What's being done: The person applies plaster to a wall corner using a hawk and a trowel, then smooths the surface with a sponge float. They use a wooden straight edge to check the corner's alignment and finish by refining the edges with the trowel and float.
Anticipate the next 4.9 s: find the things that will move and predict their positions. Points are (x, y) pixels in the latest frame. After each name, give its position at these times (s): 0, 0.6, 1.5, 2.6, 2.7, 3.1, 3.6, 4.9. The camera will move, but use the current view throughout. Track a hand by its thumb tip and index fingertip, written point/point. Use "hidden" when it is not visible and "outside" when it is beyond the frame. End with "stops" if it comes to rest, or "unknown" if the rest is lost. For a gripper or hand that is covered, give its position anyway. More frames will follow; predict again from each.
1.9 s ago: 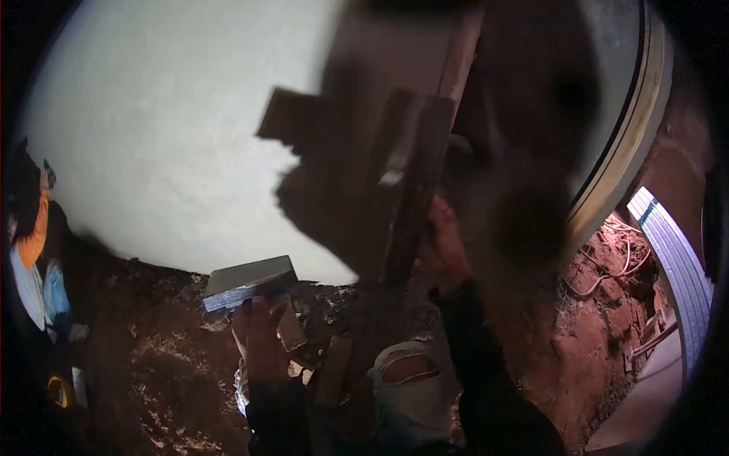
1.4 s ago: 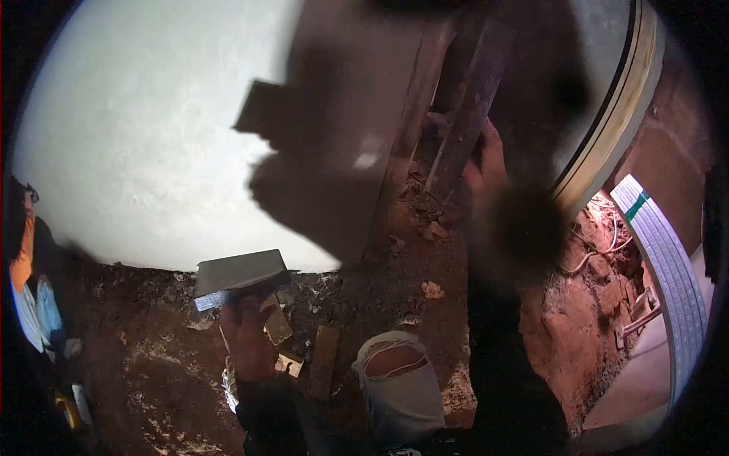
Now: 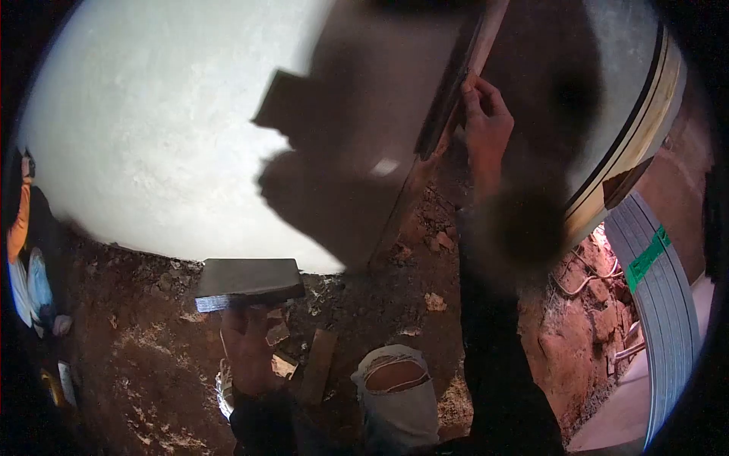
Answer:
rectangular sponge float: (249, 284) (258, 287) (277, 299) (339, 290) (335, 290) (305, 285) (289, 279) (263, 288)
long narrow trowel with wooden handle: (450, 85) (412, 205) (370, 255) (472, 181) (456, 181) (425, 158) (394, 167) (219, 265)
left hand: (255, 298)/(253, 284) (266, 305)/(259, 288) (250, 316)/(280, 299) (341, 308)/(343, 294) (342, 310)/(344, 296) (343, 305)/(345, 292) (337, 307)/(338, 295) (266, 314)/(253, 295)
right hand: (467, 84)/(470, 80) (428, 213)/(431, 203) (416, 257)/(405, 248) (476, 222)/(457, 189) (473, 229)/(455, 193) (434, 228)/(421, 183) (429, 243)/(404, 201) (289, 292)/(277, 261)

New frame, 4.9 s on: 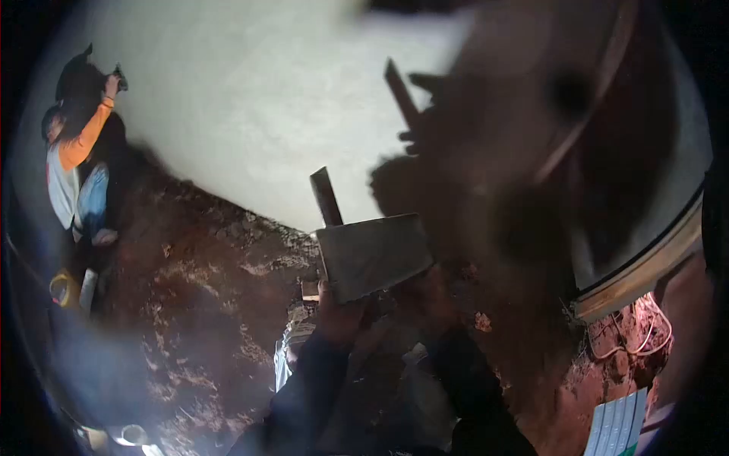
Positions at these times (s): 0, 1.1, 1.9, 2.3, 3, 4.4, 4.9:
rectangular sponge float: (374, 256) (540, 175) (531, 164) (531, 161) (529, 152) (489, 206) (562, 152)
long narrow trowel with wooden handle: (335, 222) (367, 270) (370, 271) (372, 272) (370, 272) (381, 278) (379, 277)
left hand: (359, 283)/(356, 261) (386, 265)/(376, 242) (390, 268)/(381, 244) (391, 268)/(381, 244) (391, 270)/(386, 251) (396, 274)/(393, 256) (394, 280)/(393, 260)
right hand: (410, 266)/(400, 234) (528, 193)/(557, 193) (524, 181)/(549, 173) (526, 176)/(554, 169) (531, 161)/(547, 156) (486, 218)/(497, 208) (536, 162)/(552, 153)

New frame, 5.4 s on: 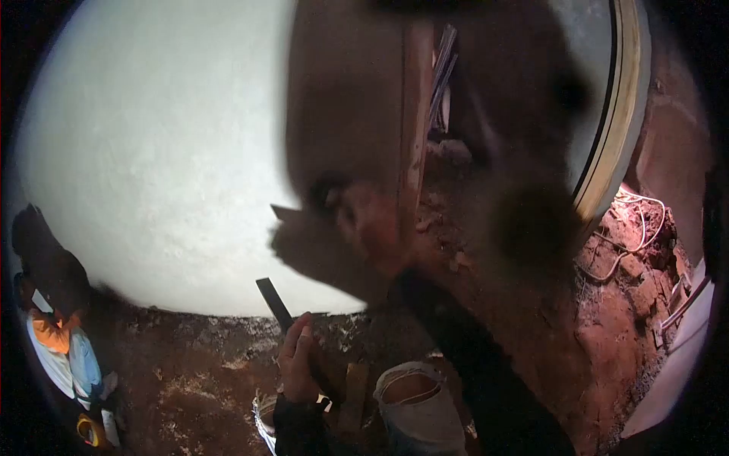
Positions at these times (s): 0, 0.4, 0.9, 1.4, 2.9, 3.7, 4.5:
rectangular sponge float: (333, 195) (292, 311) (286, 316) (301, 331) (276, 328) (272, 331) (269, 332)
long narrow trowel with wooden handle: (296, 339) (270, 337) (278, 334) (322, 273) (401, 203) (406, 132) (403, 171)
left hand: (302, 329)/(304, 314) (270, 334)/(283, 308) (301, 343)/(290, 323) (283, 351)/(283, 326) (279, 347)/(269, 329) (293, 350)/(274, 332) (287, 344)/(270, 331)
right hand: (348, 206)/(355, 190) (294, 333)/(309, 304) (294, 337)/(300, 307) (336, 299)/(333, 279) (411, 195)/(416, 181) (416, 113)/(423, 97) (408, 189)/(420, 175)

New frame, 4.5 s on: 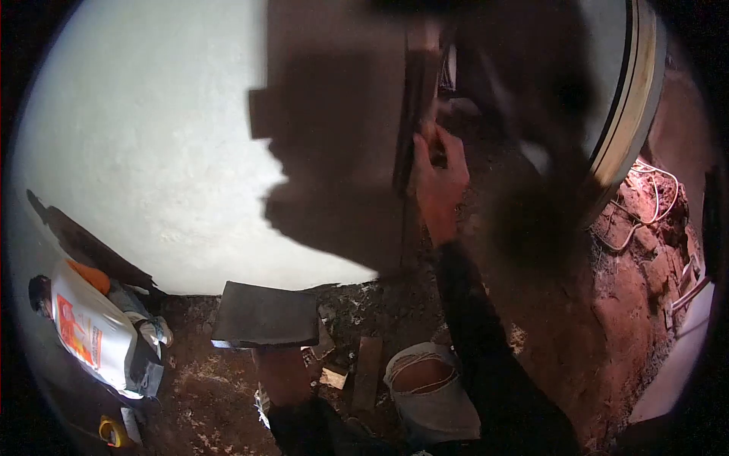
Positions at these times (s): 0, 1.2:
long narrow trowel with wooden handle: (411, 123) (408, 144)
right hand: (418, 144)/(431, 128) (394, 159)/(402, 149)

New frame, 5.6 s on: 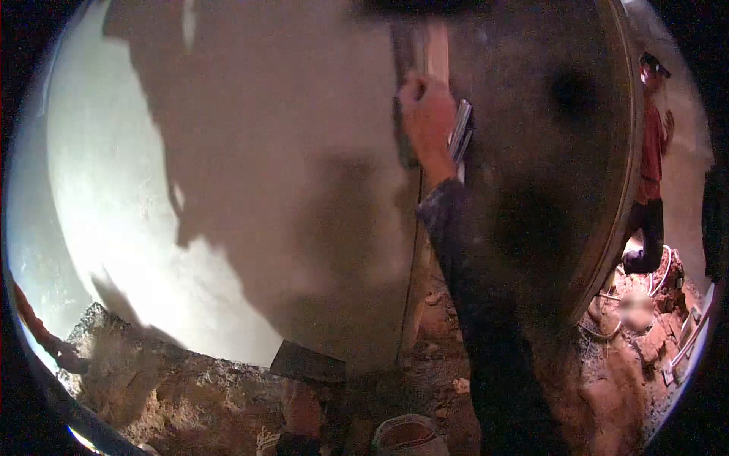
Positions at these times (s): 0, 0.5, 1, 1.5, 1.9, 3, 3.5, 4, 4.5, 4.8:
rectangular sponge float: hidden hidden hidden hidden (311, 367) (395, 439) (431, 288) (648, 258) (697, 254) hidden
long narrow trowel with wooden handle: (407, 93) (375, 79) (415, 69) (428, 69) (425, 144) (510, 121) hidden hidden hidden hidden
right hand: (411, 83)/(422, 78) (381, 61)/(395, 52) (421, 46)/(431, 43) (431, 43)/(441, 38) (437, 132)/(444, 125) (525, 126)/(525, 129) unknown

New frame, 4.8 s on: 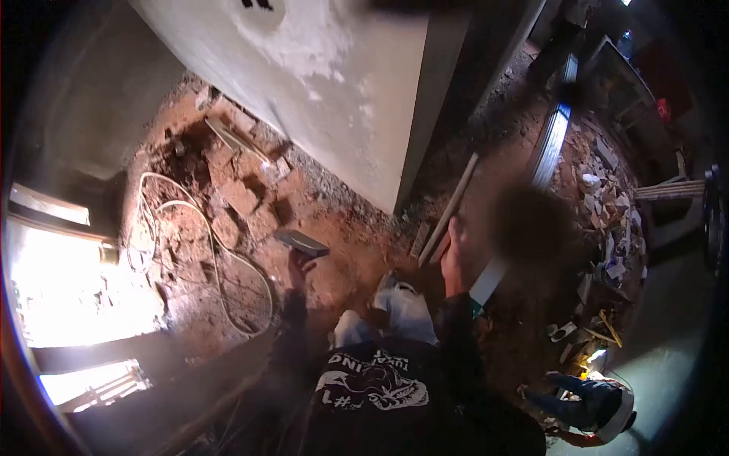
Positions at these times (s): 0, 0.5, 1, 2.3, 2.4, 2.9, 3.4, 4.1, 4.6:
rectangular sponge float: (301, 243) (324, 243) (306, 214) (305, 102) (305, 102) (300, 111) (301, 108) stops
long narrow trowel with wooden handle: (449, 211) (455, 3) (453, 19) (417, 157) (416, 171) (416, 161) (414, 168) (412, 191) (401, 157)
left hand: (290, 248)/(298, 240) (310, 241)/(318, 240) (294, 215)/(298, 211) (311, 111)/(304, 107) stops
right hand: (457, 216)/(455, 208) (448, 2)/(469, 3) (445, 27)/(464, 23) (418, 155)/(426, 150) (419, 166)/(425, 162) (415, 161)/(423, 155) (412, 169)/(420, 164) (412, 191)/(418, 189) (395, 165)/(400, 169)

